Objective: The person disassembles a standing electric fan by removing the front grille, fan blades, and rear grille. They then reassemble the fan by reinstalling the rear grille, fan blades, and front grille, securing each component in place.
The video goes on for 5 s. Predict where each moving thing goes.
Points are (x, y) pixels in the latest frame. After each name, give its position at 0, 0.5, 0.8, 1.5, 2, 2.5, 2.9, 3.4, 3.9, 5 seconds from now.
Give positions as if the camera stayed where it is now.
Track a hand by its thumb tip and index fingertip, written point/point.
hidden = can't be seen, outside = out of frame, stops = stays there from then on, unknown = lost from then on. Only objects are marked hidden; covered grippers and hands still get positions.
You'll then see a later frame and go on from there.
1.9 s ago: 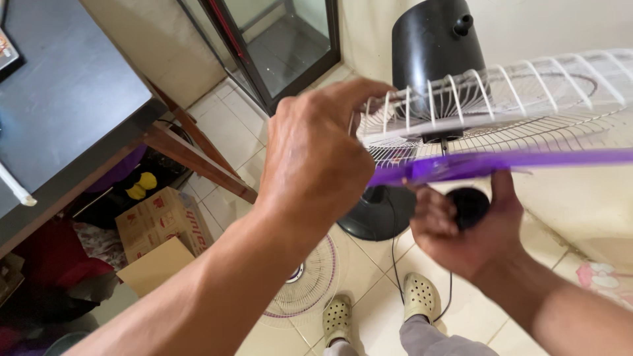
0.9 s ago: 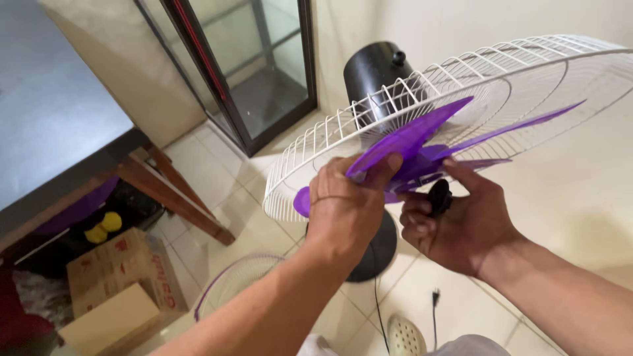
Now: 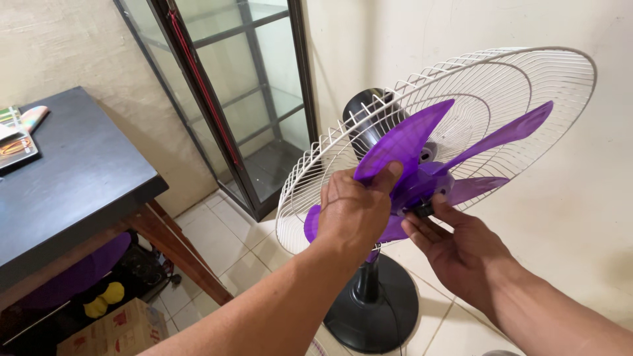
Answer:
purple fan blade assembly: (419, 186) (421, 188) (417, 193) (416, 193) (414, 193) (418, 193) (418, 196) (418, 196) (415, 215) (406, 159)
black blade lock cap: (423, 208) (425, 205) (419, 212) (419, 210) (420, 208) (420, 209) (422, 215) (421, 216) (443, 168) (443, 168)
left hand: (400, 164)/(383, 190) (404, 170)/(390, 198) (398, 175)/(387, 201) (392, 175)/(386, 202) (393, 178)/(383, 206) (392, 181)/(385, 210) (384, 191)/(379, 223) (384, 195)/(385, 214) (372, 231)/(346, 214) outside
right hand: (442, 200)/(423, 208) (429, 212)/(435, 207) (434, 214)/(424, 215) (447, 216)/(448, 209) (471, 215)/(460, 205) (443, 214)/(432, 218) (440, 211)/(423, 216) (437, 205)/(420, 215) (427, 254)/(418, 262) outside

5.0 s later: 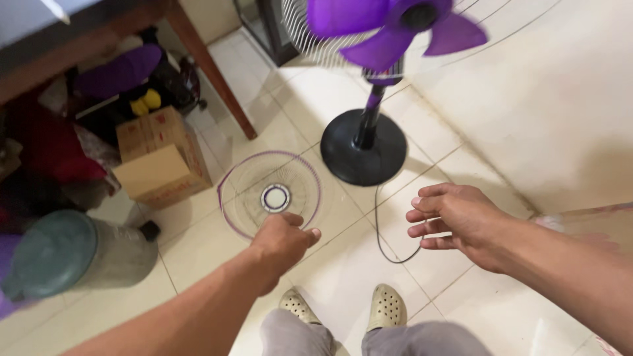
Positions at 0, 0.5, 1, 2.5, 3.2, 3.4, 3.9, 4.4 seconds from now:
purple grille retaining ring: (269, 196) (269, 196) (269, 196) (256, 140) outside outside outside outside
left hand: (320, 233)/(303, 222) (276, 218)/(269, 229) (275, 241)/(270, 243) (249, 171)/(251, 152) outside outside outside outside
right hand: (417, 201)/(417, 199) (341, 201)/(343, 203) (338, 212)/(347, 215) (380, 214)/(393, 221) outside outside outside outside

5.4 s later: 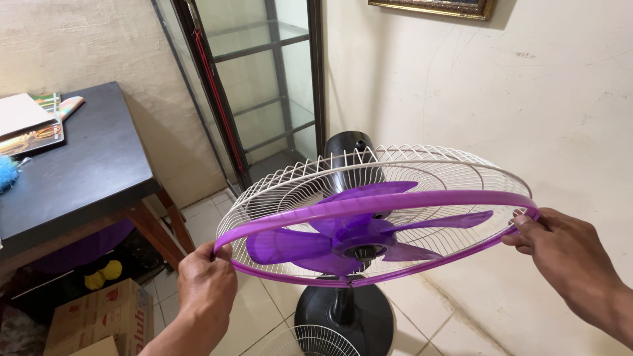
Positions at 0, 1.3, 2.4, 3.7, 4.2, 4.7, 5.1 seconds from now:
purple grille retaining ring: (374, 240) (374, 229) (381, 220) (372, 197) stops
white wire front grille: (316, 345) (316, 345) (316, 345) (316, 345) (316, 345) outside outside
left hand: (225, 243)/(229, 247) (222, 239)/(230, 247) (271, 212)/(258, 185) (251, 304)/(207, 280) outside outside outside
right hand: (523, 216)/(514, 229) (524, 211)/(523, 228) (490, 190)/(514, 177) (474, 296)/(495, 281) outside outside outside

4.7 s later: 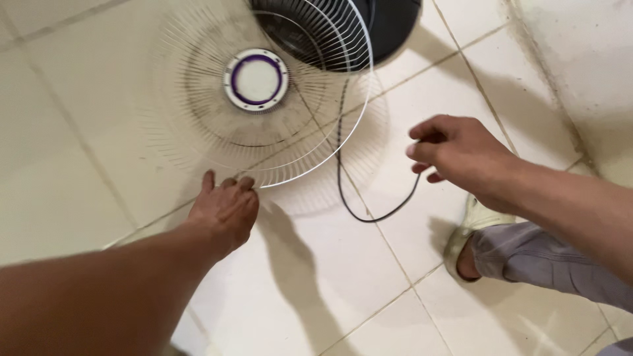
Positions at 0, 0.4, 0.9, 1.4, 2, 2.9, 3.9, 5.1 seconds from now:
right hand: (408, 146)/(413, 138) (598, 69)/outside unknown

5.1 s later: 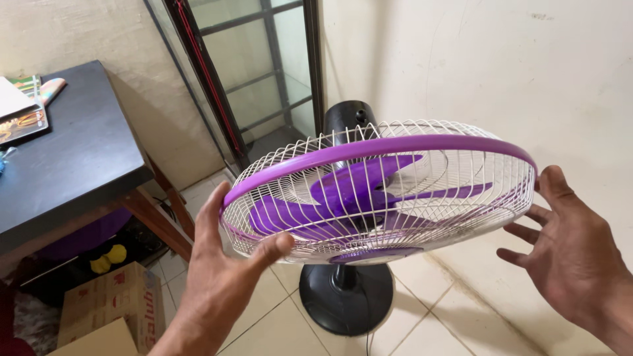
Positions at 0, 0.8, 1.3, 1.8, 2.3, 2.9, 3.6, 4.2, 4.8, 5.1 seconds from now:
purple grille retaining ring: (379, 196) (371, 175) (366, 199) (358, 206) (397, 207) (397, 207) (397, 207) (397, 207) (397, 207) (376, 210)
white wire front grille: (378, 210) (371, 202) (367, 225) (357, 227) (389, 240) (389, 240) (389, 240) (389, 240) (389, 240) (374, 246)
left hand: (290, 237)/(219, 184) (270, 252)/(233, 207) (249, 274)/(220, 216) (257, 269)/(221, 210) outside/(157, 248) unknown
right hand: (554, 165)/(521, 181) (523, 165)/(495, 165) (546, 182)/(527, 190) (543, 205)/(517, 207) (560, 328)/(625, 262) unknown

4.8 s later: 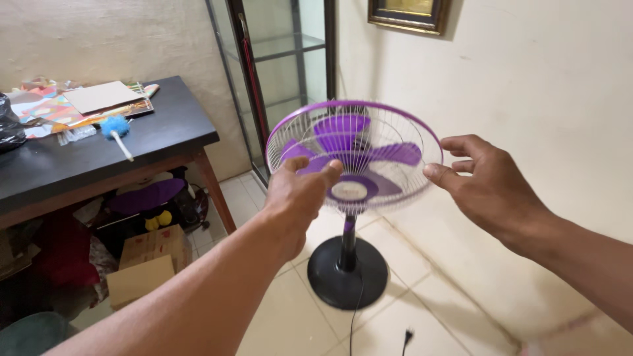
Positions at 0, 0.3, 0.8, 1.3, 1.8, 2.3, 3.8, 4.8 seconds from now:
purple grille retaining ring: (354, 154) (345, 153) (349, 162) (344, 166) (329, 199) (322, 253) (301, 269) (322, 265)
white wire front grille: (350, 175) (343, 173) (350, 181) (347, 182) (334, 194) (320, 250) (273, 312) (260, 324)
left hand: (335, 169)/(307, 167) (315, 117)/(294, 125) (310, 116)/(296, 126) (323, 117)/(306, 130) (327, 151)/(314, 163) (281, 211)/(283, 226) (260, 347)/(256, 351) outside
right hand: (425, 171)/(443, 149) (390, 116)/(394, 100) (365, 125)/(376, 116) (368, 145)/(380, 124) (377, 180)/(387, 167) (353, 221)/(358, 226) (320, 292)/(317, 294) (349, 288)/(349, 287)

